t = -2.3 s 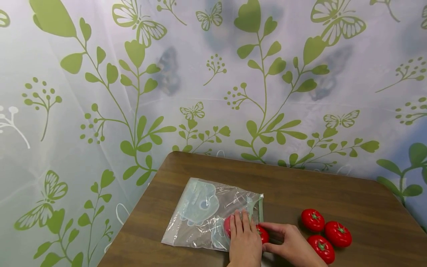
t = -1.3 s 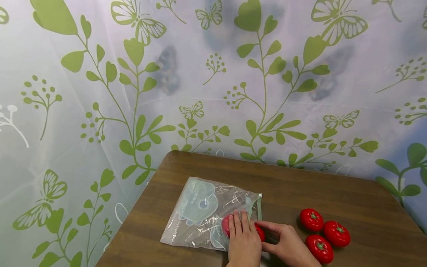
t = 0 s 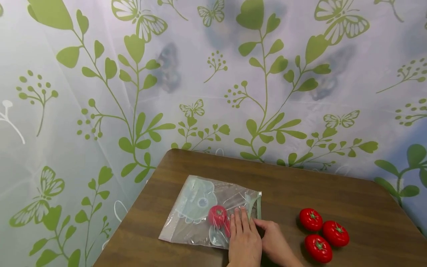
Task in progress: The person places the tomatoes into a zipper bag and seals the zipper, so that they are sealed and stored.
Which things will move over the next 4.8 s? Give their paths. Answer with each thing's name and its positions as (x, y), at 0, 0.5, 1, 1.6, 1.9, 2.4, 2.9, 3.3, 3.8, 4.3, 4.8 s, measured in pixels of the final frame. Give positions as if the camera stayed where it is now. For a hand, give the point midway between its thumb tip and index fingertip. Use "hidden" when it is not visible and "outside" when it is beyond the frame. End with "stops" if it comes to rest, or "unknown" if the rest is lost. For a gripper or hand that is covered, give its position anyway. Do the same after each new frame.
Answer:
right hand: (250, 231) (254, 234) (279, 235) (332, 234) (346, 235) (360, 237) (359, 237) (353, 235) (346, 235) (342, 234) (347, 238)

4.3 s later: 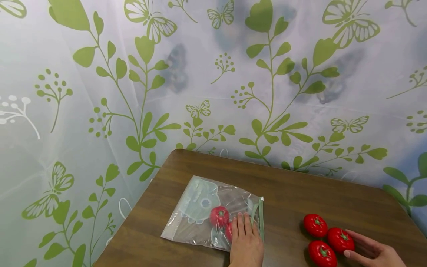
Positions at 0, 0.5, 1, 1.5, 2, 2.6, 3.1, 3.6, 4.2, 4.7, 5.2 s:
red tomato: (341, 240) (344, 243) (349, 246) (339, 245) (320, 245) (294, 242) (274, 241) (265, 242) (260, 239) (260, 238) (246, 234)
right hand: (348, 241) (353, 246) (357, 249) (346, 243) (327, 245) (304, 243) (281, 242) (270, 242) (263, 241) (265, 240) (260, 241)

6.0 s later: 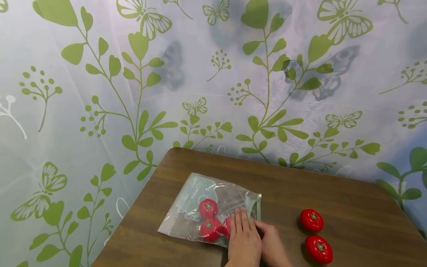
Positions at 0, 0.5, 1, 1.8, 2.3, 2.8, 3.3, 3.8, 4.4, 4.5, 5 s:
red tomato: (319, 249) (319, 249) (319, 249) (319, 249) (319, 249) (319, 249) (321, 250) (323, 250) (300, 236) (295, 233) (272, 222)
right hand: (250, 230) (263, 238) (293, 238) (336, 246) (337, 247) (330, 248) unknown

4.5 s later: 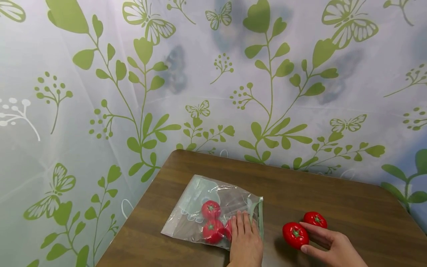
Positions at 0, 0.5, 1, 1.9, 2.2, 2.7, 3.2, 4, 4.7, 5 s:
red tomato: (296, 235) (272, 224) (259, 221) (252, 217) (244, 213) (237, 208) stops
right hand: (306, 236) (281, 225) (265, 221) (260, 219) (256, 216) (247, 212) (254, 216) (298, 219) (330, 226) (336, 230)

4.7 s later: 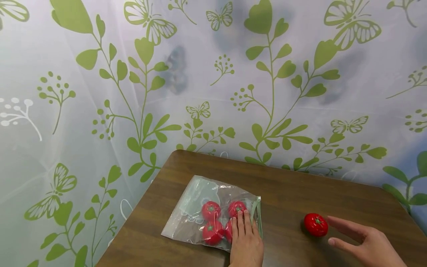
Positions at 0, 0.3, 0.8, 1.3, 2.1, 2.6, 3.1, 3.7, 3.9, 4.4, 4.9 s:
red tomato: (316, 225) (316, 225) (316, 225) (316, 225) (316, 225) (315, 224) (315, 224) (316, 228) (313, 229) (298, 228) (284, 228)
right hand: (331, 229) (337, 233) (342, 234) (335, 231) (327, 227) (324, 225) (324, 225) (325, 229) (322, 230) (307, 230) (292, 229)

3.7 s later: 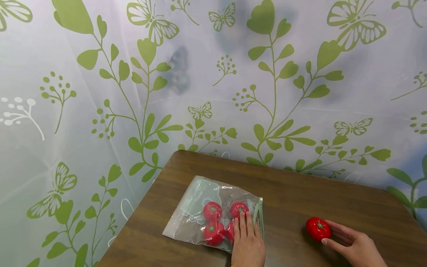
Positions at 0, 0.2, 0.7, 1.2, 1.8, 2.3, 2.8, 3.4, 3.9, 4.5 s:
red tomato: (214, 234) (214, 234) (214, 234) (214, 234) (214, 234) (214, 234) (214, 234) (214, 234) (208, 234) (204, 232)
red tomato: (231, 231) (231, 231) (231, 231) (231, 231) (231, 231) (231, 231) (231, 231) (231, 231) (228, 233) (222, 236)
red tomato: (240, 211) (240, 211) (240, 211) (240, 211) (240, 211) (240, 211) (240, 211) (240, 211) (233, 208) (227, 204)
red tomato: (318, 229) (315, 230) (300, 229) (286, 228) (270, 228) (263, 226) (258, 227) (257, 226) (246, 222) (233, 217)
left hand: (264, 239) (264, 239) (264, 237) (263, 235) (263, 238) (263, 239) (263, 236) (263, 238) (261, 233) (258, 228)
right hand: (328, 231) (325, 231) (310, 231) (294, 230) (277, 230) (269, 230) (262, 230) (262, 230) (256, 227) (252, 226)

